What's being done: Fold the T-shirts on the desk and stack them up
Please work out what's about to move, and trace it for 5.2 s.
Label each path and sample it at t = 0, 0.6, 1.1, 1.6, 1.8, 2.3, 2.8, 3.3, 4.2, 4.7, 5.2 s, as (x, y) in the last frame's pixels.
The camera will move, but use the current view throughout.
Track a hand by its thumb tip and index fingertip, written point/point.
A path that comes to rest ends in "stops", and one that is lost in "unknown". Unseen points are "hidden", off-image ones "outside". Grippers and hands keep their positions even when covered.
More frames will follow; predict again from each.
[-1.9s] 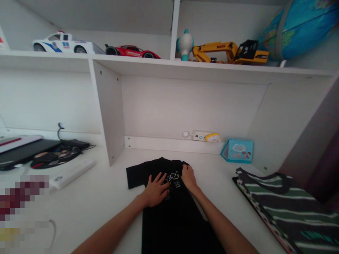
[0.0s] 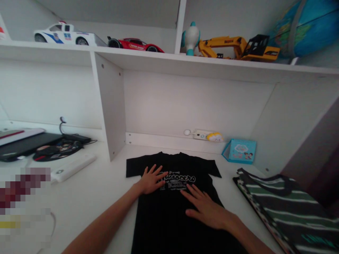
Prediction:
black T-shirt with white lettering: (174, 205) (177, 198) (180, 196) (181, 195) (178, 170) (191, 153) (195, 185) (202, 131) (176, 199) (173, 196) (173, 196)
left hand: (165, 183)/(168, 173) outside/(176, 228) (153, 221)/(167, 215) (190, 222)/(187, 211) (185, 202)/(183, 200) (133, 104)/(133, 100) (128, 97)/(129, 98) (124, 103)/(127, 103) (165, 174)/(163, 165) (161, 173)/(159, 163) unknown
right hand: (187, 209)/(181, 189) outside/(205, 223) outside/(177, 214) (171, 159)/(169, 142) (185, 136)/(184, 118) (295, 91)/(293, 78) (279, 118)/(278, 117) (298, 125)/(297, 110) (200, 183)/(203, 175) (210, 169)/(212, 169) (202, 169)/(204, 167)

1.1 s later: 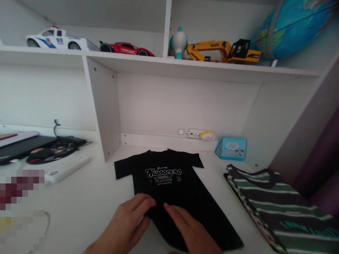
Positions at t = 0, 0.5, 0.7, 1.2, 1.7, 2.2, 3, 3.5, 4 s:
black T-shirt with white lettering: (169, 192) (170, 190) (168, 167) (176, 150) (178, 179) (183, 129) (169, 197) (168, 194) (167, 193)
left hand: (142, 215)/(156, 208) (175, 213)/(175, 205) (174, 197)/(173, 195) (122, 106)/(122, 102) (118, 100)/(120, 100) (114, 106)/(117, 105) (158, 173)/(158, 164) (155, 172)/(154, 163) unknown
right hand: (170, 253)/(166, 208) (160, 157)/(159, 140) (173, 135)/(172, 118) (261, 92)/(260, 81) (249, 116)/(251, 115) (264, 121)/(263, 109) (192, 181)/(196, 173) (203, 167)/(205, 167) (195, 167)/(197, 165)

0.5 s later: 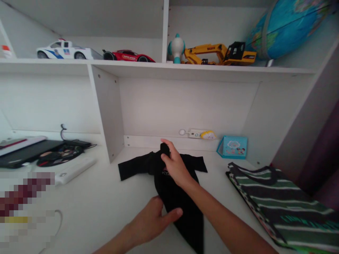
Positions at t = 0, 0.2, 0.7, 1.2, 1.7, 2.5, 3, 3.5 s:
black T-shirt with white lettering: (172, 187) (170, 166) (177, 148) (180, 175) (182, 129) (172, 195) (171, 193) (170, 192)
left hand: (178, 207)/(178, 201) (177, 193)/(176, 192) (126, 110)/(126, 106) (122, 104)/(123, 104) (119, 110)/(122, 109) (161, 172)/(160, 164) (158, 172)/(156, 163) unknown
right hand: (163, 156)/(161, 141) (174, 135)/(173, 119) (252, 93)/(251, 83) (242, 115)/(245, 114) (256, 120)/(255, 109) (194, 179)/(198, 172) (205, 166)/(207, 166) (196, 166)/(199, 164)

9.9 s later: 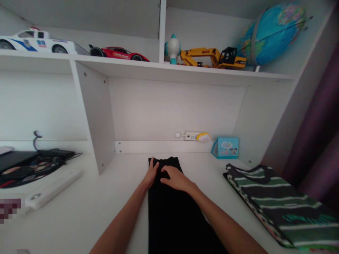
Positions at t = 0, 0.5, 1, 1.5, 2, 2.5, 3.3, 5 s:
black T-shirt with white lettering: (172, 208) (176, 212) (173, 208) (170, 204) (171, 199) (170, 199) (170, 206) (172, 213)
right hand: (164, 181)/(163, 174) (224, 250)/(221, 245) unknown

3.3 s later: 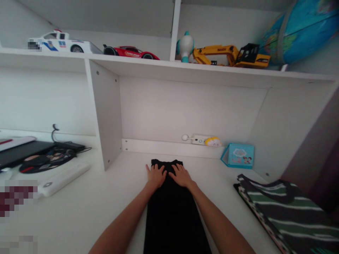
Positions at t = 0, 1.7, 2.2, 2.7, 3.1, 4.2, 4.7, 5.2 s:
black T-shirt with white lettering: (172, 210) (173, 219) (173, 219) (175, 230) (170, 213) (181, 154) (181, 221) (183, 218)
left hand: (166, 171)/(164, 166) (174, 203)/(172, 184) unknown

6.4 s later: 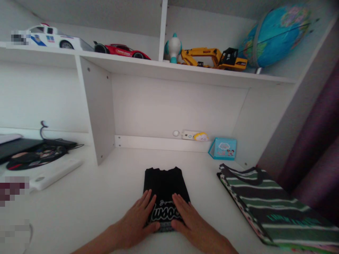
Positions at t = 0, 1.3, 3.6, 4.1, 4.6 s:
black T-shirt with white lettering: (165, 199) (264, 175) (259, 217) stops
green and dark striped T-shirt: (274, 205) (274, 205) (274, 205) (195, 189) (164, 183)
bright green T-shirt: (306, 250) (306, 250) hidden (165, 152) (18, 224)
dark and pink T-shirt: hidden hidden hidden (160, 198) (110, 191)
left hand: (158, 226)/(156, 198) (238, 173)/(224, 152) (140, 224)/(144, 223) (114, 193)/(116, 184) (89, 212)/(85, 220)
right hand: (174, 224)/(175, 198) (273, 167)/(270, 164) unknown

